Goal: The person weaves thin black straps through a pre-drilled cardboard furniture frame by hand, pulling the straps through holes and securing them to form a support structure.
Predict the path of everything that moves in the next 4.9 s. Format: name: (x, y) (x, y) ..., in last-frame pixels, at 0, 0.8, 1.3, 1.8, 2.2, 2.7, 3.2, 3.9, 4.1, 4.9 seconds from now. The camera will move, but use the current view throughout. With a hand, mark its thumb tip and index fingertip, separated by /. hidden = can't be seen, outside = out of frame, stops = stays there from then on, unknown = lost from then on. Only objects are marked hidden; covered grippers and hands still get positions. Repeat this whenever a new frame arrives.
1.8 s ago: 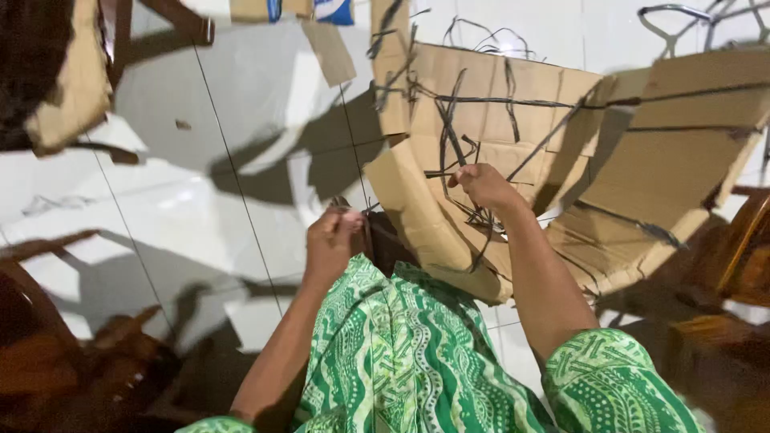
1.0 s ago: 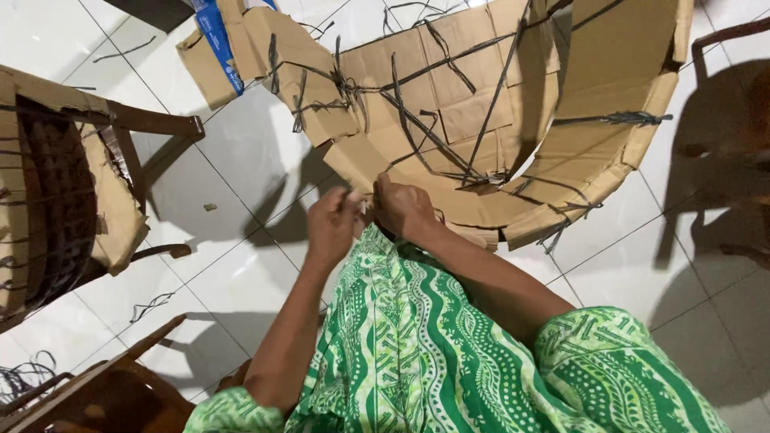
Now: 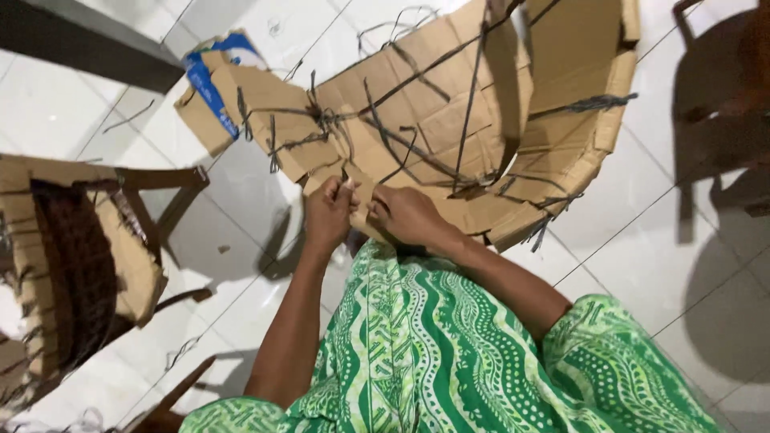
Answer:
thin black strap: (361, 192) (372, 199) (360, 195) (366, 184) (355, 177) (336, 181) (332, 176) (374, 169) (378, 168) (357, 192)
left hand: (348, 184)/(358, 188) (375, 220)/(377, 225) (364, 199)/(374, 208) (354, 190)/(372, 200) (359, 190)/(369, 220) (334, 183)/(346, 198) (326, 186)/(337, 188) (355, 195)/(356, 190) (356, 195)/(356, 189) (354, 195)/(354, 196)
right hand: (376, 209)/(378, 206) (366, 206)/(375, 210) (375, 194)/(363, 181) (388, 181)/(376, 165) (358, 186)/(358, 191) (335, 162)/(340, 173) (339, 144)/(340, 153) (414, 118)/(411, 124) (428, 112)/(428, 118) (364, 193)/(360, 182)

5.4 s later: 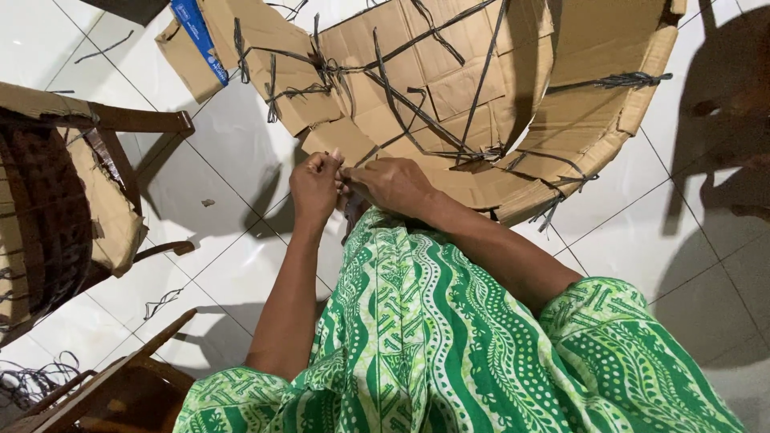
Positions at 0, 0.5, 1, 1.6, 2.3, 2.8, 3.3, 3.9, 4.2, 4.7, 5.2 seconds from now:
thin black strap: (355, 166) (347, 178) (362, 182) (364, 181) (373, 174) (376, 171) (388, 168) (397, 159) (382, 139) (366, 144) (354, 150)
left hand: (340, 156)/(343, 168) (329, 153)/(320, 137) (377, 196)/(360, 187) (353, 198)/(352, 211) (355, 200)/(353, 213) (356, 196)/(360, 201) (372, 168)/(376, 168) (382, 179)/(381, 168) (375, 172)/(374, 172) (370, 170)/(368, 171) (363, 163)/(363, 170)
right hand: (356, 180)/(350, 175) (357, 182)/(360, 186) (363, 176)/(367, 187) (377, 164)/(377, 158) (390, 153)/(395, 155) (413, 163)/(417, 167) (442, 152)/(442, 157) (432, 137)/(432, 139) (415, 108)/(420, 49) (380, 169)/(358, 154) (381, 166)/(372, 167)

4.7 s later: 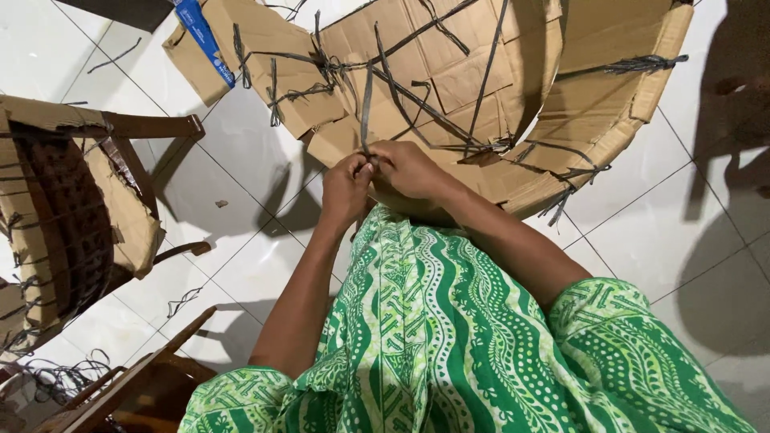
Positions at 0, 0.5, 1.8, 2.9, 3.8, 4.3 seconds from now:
thin black strap: (366, 142) (354, 149) (366, 162) (371, 165) (368, 174) (368, 181)
left hand: (371, 168)/(369, 169) (364, 161)/(364, 168) (359, 175)/(351, 164) (368, 179)/(366, 181) (360, 189)/(363, 193) (356, 203)/(358, 215)
right hand: (381, 166)/(358, 152) (381, 163)/(372, 165) (371, 169)/(369, 168) (373, 168)/(376, 171) (381, 162)/(388, 165) (385, 159)/(389, 164)

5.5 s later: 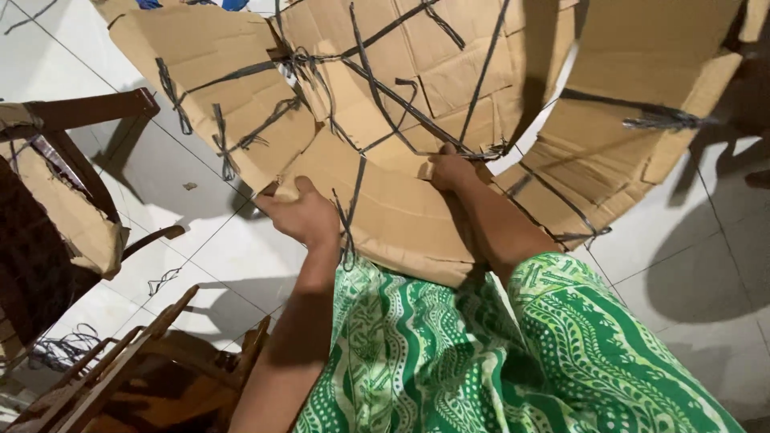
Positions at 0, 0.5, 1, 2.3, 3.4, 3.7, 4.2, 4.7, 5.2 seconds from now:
thin black strap: (371, 78) (378, 80) (450, 142) (487, 160) (478, 198) (441, 214) (431, 250) (441, 225) (472, 150)
left hand: (300, 176)/(274, 180) (307, 177)/(272, 182) (308, 177)/(278, 181) (322, 252)/(322, 238) (214, 240)/(246, 226) (386, 248)/(400, 232) (382, 233)/(396, 225) (385, 239)/(396, 241) (345, 265)/(349, 262)
right hand: (433, 179)/(434, 165) (432, 151)/(432, 142) (482, 136)/(454, 117) (507, 159)/(494, 150) (549, 195)/(540, 191) (516, 213)/(505, 206) (480, 248)/(467, 211) (478, 223)/(466, 217) (490, 150)/(483, 144)

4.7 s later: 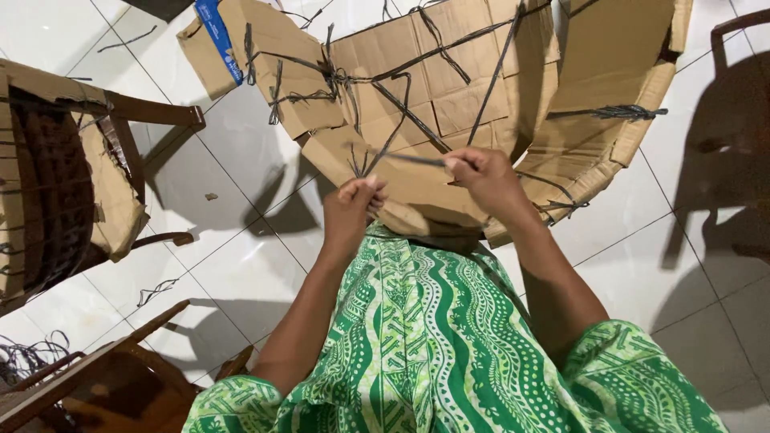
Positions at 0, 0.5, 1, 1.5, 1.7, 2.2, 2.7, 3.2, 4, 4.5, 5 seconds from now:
thin black strap: (421, 161) (454, 139) (420, 121) (401, 137) (403, 137) (394, 164) (409, 158) (390, 155) (380, 109) (380, 107) (380, 116)
left hand: (373, 180)/(383, 188) (332, 246)/(336, 247) (333, 279)/(334, 279) (325, 259)/(328, 263) (330, 260)/(332, 264) (370, 221)/(373, 224) (390, 161)/(398, 158) (352, 186)/(361, 187) (376, 123)/(375, 121) (372, 120)/(372, 114) (380, 125)/(378, 121)
right hand: (453, 169)/(443, 165) (469, 141)/(464, 139) (437, 119)/(436, 119) (404, 134)/(402, 138) (405, 135)/(401, 140) (421, 151)/(414, 146) (433, 150)/(431, 141) (438, 124)/(443, 129) (402, 102)/(403, 104) (395, 116)/(396, 118) (384, 111)/(390, 115)

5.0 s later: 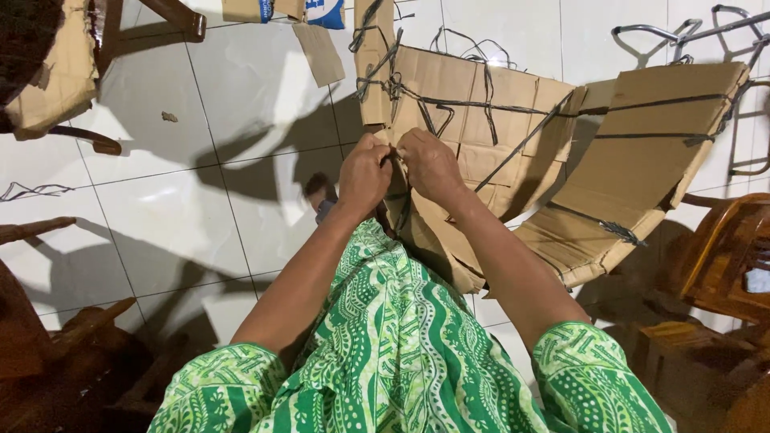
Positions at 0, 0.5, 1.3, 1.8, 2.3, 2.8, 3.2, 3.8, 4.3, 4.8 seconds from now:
thin black strap: (393, 152) (398, 150) (387, 150) (386, 147) (383, 152) (379, 150) (378, 155) (381, 153) (382, 155) (382, 148)
left hand: (388, 159)/(388, 154) (390, 161)/(390, 159) (384, 149)/(377, 161) (387, 146)/(382, 157) (369, 151)/(382, 152) (371, 148)/(379, 153) (368, 150)/(371, 164) (374, 170)/(377, 152) (387, 163)/(383, 153) (377, 150)/(375, 151)
right hand: (401, 151)/(403, 156) (402, 150)/(402, 151) (397, 150)/(396, 151) (394, 147)/(393, 152) (393, 157)/(388, 151) (395, 159)/(393, 156) (390, 160)/(393, 157) (397, 155)/(398, 152) (391, 156)/(391, 161) (391, 159)/(392, 154)

